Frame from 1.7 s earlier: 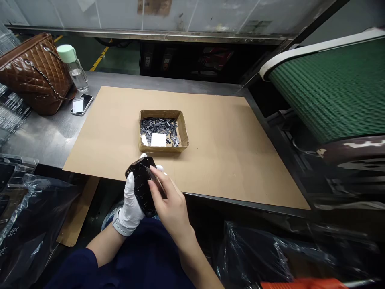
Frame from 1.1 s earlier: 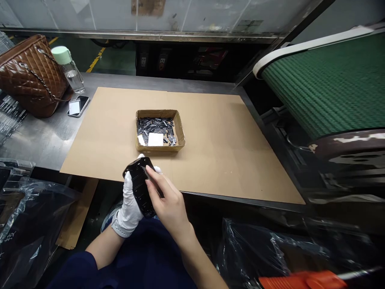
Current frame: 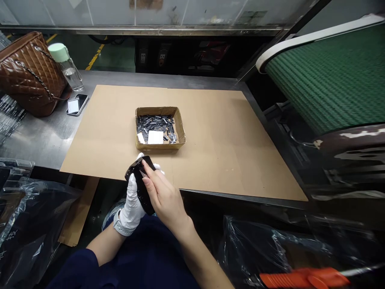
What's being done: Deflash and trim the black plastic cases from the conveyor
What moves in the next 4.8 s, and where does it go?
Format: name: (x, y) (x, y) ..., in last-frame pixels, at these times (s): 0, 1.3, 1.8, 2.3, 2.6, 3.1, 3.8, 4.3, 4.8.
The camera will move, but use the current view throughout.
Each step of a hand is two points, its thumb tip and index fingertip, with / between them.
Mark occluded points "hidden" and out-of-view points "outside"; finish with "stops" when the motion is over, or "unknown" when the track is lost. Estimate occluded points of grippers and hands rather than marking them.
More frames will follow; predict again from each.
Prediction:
black plastic case: hidden (138, 181) (138, 181) (138, 181) (138, 182) (137, 179) (117, 172) (130, 158) (131, 165)
utility knife: (145, 175) (140, 175) (140, 175) (140, 176) (140, 176) (139, 174) (169, 159) stops
white square sponge block: (156, 137) (156, 137) (156, 137) (156, 137) (156, 137) (156, 137) (156, 137) (156, 134) (130, 152)
right hand: (146, 178)/(140, 159) (142, 179)/(136, 163) (143, 180)/(136, 164) (143, 180)/(136, 164) (143, 180)/(136, 165) (142, 178)/(136, 163) (159, 143)/(158, 139) (153, 134)/(156, 130) (129, 152)/(124, 149)

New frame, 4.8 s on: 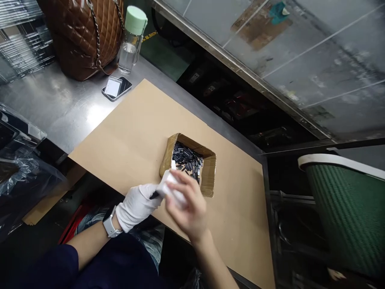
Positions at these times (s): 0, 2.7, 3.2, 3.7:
black plastic case: (156, 193) hidden (166, 242) (117, 211)
white square sponge block: (172, 189) (201, 165) (198, 167) (198, 167)
right hand: (169, 186)/(167, 181) (224, 178)/(221, 173) outside unknown

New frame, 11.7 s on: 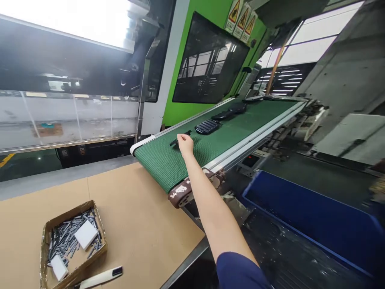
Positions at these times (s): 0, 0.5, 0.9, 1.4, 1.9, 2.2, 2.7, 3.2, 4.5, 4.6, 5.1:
black plastic case: (179, 140) (128, 215) outside outside outside outside outside outside outside outside outside
utility knife: (98, 279) (98, 279) (98, 279) (98, 279) (98, 279) (98, 279) (98, 279) (98, 279) outside outside outside

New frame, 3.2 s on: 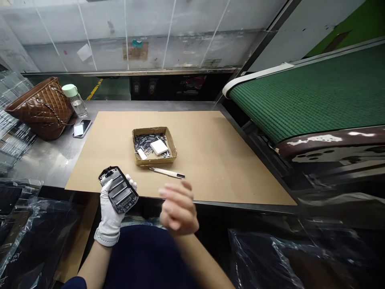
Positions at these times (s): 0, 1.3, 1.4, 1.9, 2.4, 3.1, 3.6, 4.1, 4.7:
black plastic case: (119, 189) (129, 199) (129, 200) (128, 200) (131, 201) (129, 201) (129, 199) (129, 198) (121, 201)
utility knife: (167, 173) (141, 196) (140, 196) (137, 197) (142, 198) (130, 196) (129, 195) (130, 193) (164, 176)
left hand: (116, 181)/(126, 175) (112, 184)/(125, 174) (111, 185)/(124, 173) (113, 185)/(124, 174) (116, 183)/(126, 175) (114, 186)/(122, 179) (114, 188)/(122, 178) (116, 186)/(123, 176) (101, 179)/(117, 174)
right hand: (155, 198)/(144, 188) (137, 198)/(131, 184) (137, 198)/(131, 185) (135, 199)/(128, 187) (138, 201)/(134, 187) (131, 199)/(125, 183) (131, 198)/(126, 184) (131, 196)/(126, 182) (150, 173)/(148, 167)

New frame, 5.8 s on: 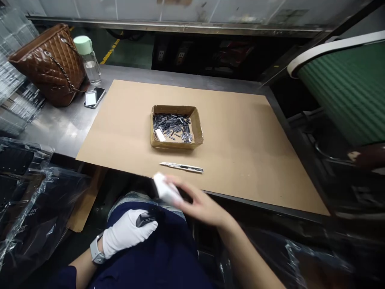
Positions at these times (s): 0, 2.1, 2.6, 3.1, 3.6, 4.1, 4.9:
black plastic case: (146, 218) (150, 212) (144, 211) (142, 176) (147, 185) (151, 195) (136, 190)
white square sponge block: (167, 189) (161, 200) (157, 202) (157, 189) (174, 168) (192, 123) (192, 123)
orange torch with metal nozzle: hidden outside outside outside outside outside (265, 241)
left hand: (158, 223)/(158, 225) (159, 216)/(162, 215) (157, 218)/(158, 212) (137, 171)/(154, 168) (139, 178)/(153, 172) (146, 182)/(153, 184) (138, 197)/(133, 196)
right hand: (175, 191)/(166, 176) (161, 215)/(149, 204) (163, 213)/(156, 201) (159, 200)/(162, 190) (172, 178)/(176, 166) (374, 259)/(376, 249) (222, 233)/(207, 221)

